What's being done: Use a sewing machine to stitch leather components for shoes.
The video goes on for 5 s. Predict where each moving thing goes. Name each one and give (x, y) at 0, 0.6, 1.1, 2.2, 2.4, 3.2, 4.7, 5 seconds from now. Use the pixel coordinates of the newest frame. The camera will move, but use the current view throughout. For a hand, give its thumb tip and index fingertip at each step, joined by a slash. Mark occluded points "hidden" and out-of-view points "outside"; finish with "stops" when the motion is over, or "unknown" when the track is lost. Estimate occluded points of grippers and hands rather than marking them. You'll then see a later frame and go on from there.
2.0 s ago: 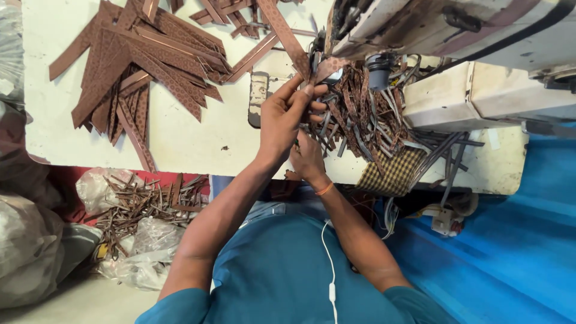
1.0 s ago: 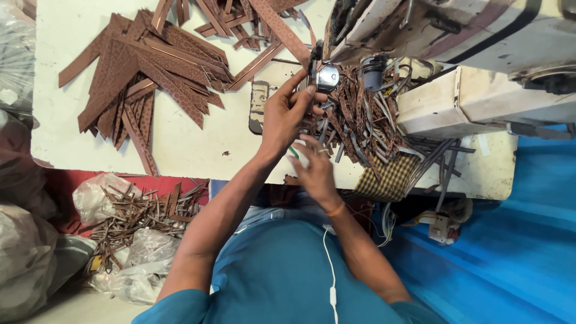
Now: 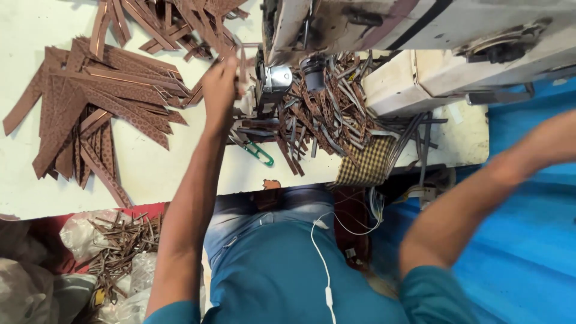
brown V-shaped leather strap: (74, 92) (74, 92) (74, 92) (75, 81) (104, 102) (296, 160) (296, 183) (297, 181)
thin grey strip: hidden hidden (321, 87) (265, 141) (271, 136) (261, 130) (274, 142) (275, 143)
left hand: (231, 60)/(241, 73) (252, 127)/(252, 125) (254, 127)/(254, 124) (76, 96)/(62, 90) (81, 108)/(80, 108) (262, 151)/(264, 145) (273, 171)/(271, 166) (278, 175)/(272, 169)
right hand: (567, 109)/(558, 112) (343, 11)/(348, 3) (328, 84)/(328, 80) (268, 156)/(266, 153) (274, 152)/(271, 146) (268, 159)/(263, 146) (279, 148)/(286, 130) (278, 144)/(287, 126)

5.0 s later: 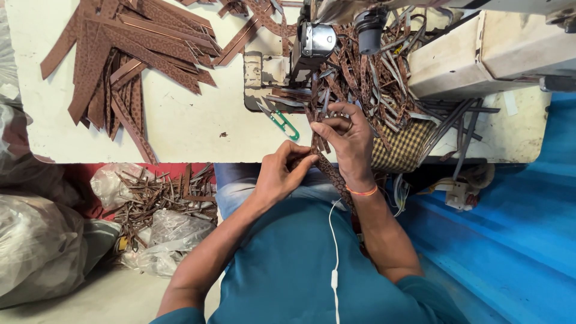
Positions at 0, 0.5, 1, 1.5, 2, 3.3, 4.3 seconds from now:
brown V-shaped leather strap: (328, 168) (316, 148) (323, 110) (320, 53) (312, 49) (319, 36) (313, 63)
thin grey strip: (314, 126) (303, 117) (302, 120) (300, 83) (304, 74) (304, 32) (289, 6)
left hand: (312, 159)/(306, 152) (306, 141)/(300, 135) (314, 94)/(298, 75) (306, 45)/(297, 35) (303, 42)/(296, 28) (309, 46)/(299, 18) (310, 74)/(298, 41)
right hand: (318, 127)/(330, 109) (318, 135)/(321, 116) (317, 116)/(322, 78) (312, 70)/(316, 29) (310, 73)/(311, 40) (325, 88)/(325, 77) (287, 146)/(287, 136)

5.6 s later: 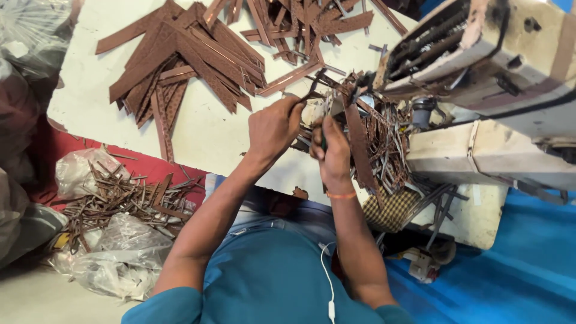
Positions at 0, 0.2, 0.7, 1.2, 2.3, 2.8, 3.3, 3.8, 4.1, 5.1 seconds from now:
green thread snips: (325, 121) (326, 119) (307, 160) stops
brown V-shaped leather strap: (351, 117) (351, 117) (349, 108) (343, 102) (343, 85) (340, 76) (297, 66) stops
thin grey strip: (315, 86) (292, 72) hidden hidden hidden hidden hidden hidden hidden hidden
left hand: (301, 106)/(299, 104) (298, 101)/(296, 97) (350, 66)/(331, 71) (334, 137)/(344, 144) (339, 130)/(346, 135) (347, 88)/(342, 103) (311, 87)/(317, 101) (309, 144)/(305, 146) (310, 145)/(307, 147) (206, 67)/(204, 60)
right hand: (331, 120)/(316, 126) (331, 127)/(319, 134) (311, 165)/(318, 152) (355, 138)/(374, 117) (411, 173)/(432, 156) unknown

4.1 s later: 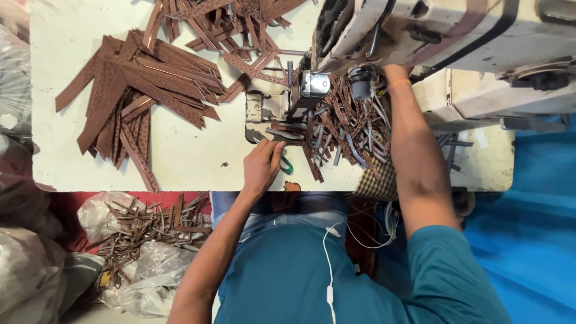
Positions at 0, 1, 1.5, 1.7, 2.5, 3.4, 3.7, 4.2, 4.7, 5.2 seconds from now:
brown V-shaped leather strap: (117, 74) (117, 74) (122, 77) (185, 127) (301, 162) (309, 189) (309, 189) (310, 186) (306, 177) (305, 117)
thin grey strip: hidden (291, 162) (292, 159) (291, 163) (287, 157) (302, 163) (301, 162) (303, 166) (291, 181) (287, 134)
left hand: (283, 145)/(281, 147) (158, 98)/(153, 92) (118, 96)/(109, 89) (186, 138)/(185, 130) (283, 152)/(283, 147) (299, 186)/(299, 175) (299, 186)/(299, 176) (301, 186)/(295, 181) (295, 165)/(289, 155) (295, 105)/(290, 94)
right hand: (384, 44)/(391, 35) (288, 171)/(288, 165) (294, 170)/(292, 162) (293, 172)/(292, 163) (293, 184)/(288, 178) (303, 168)/(305, 159) (304, 168)/(311, 155) (305, 160)/(315, 151) (298, 183)/(305, 160) (301, 126)/(304, 98)

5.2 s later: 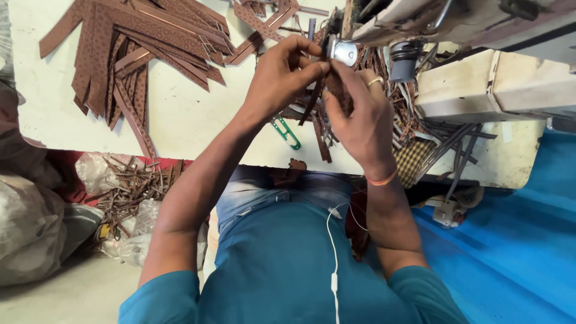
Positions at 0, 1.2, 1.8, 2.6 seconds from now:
brown V-shaped leather strap: (333, 86) (328, 78) (333, 59) (331, 76)
thin grey strip: (311, 103) (327, 53) (329, 44) (292, 40)
left hand: (322, 71)/(317, 57) (327, 58)/(321, 46) (321, 54)/(322, 30) (304, 61)/(287, 37)
right hand: (328, 94)/(336, 62) (330, 88)/(329, 80) (349, 85)/(343, 58) (284, 150)/(290, 132)

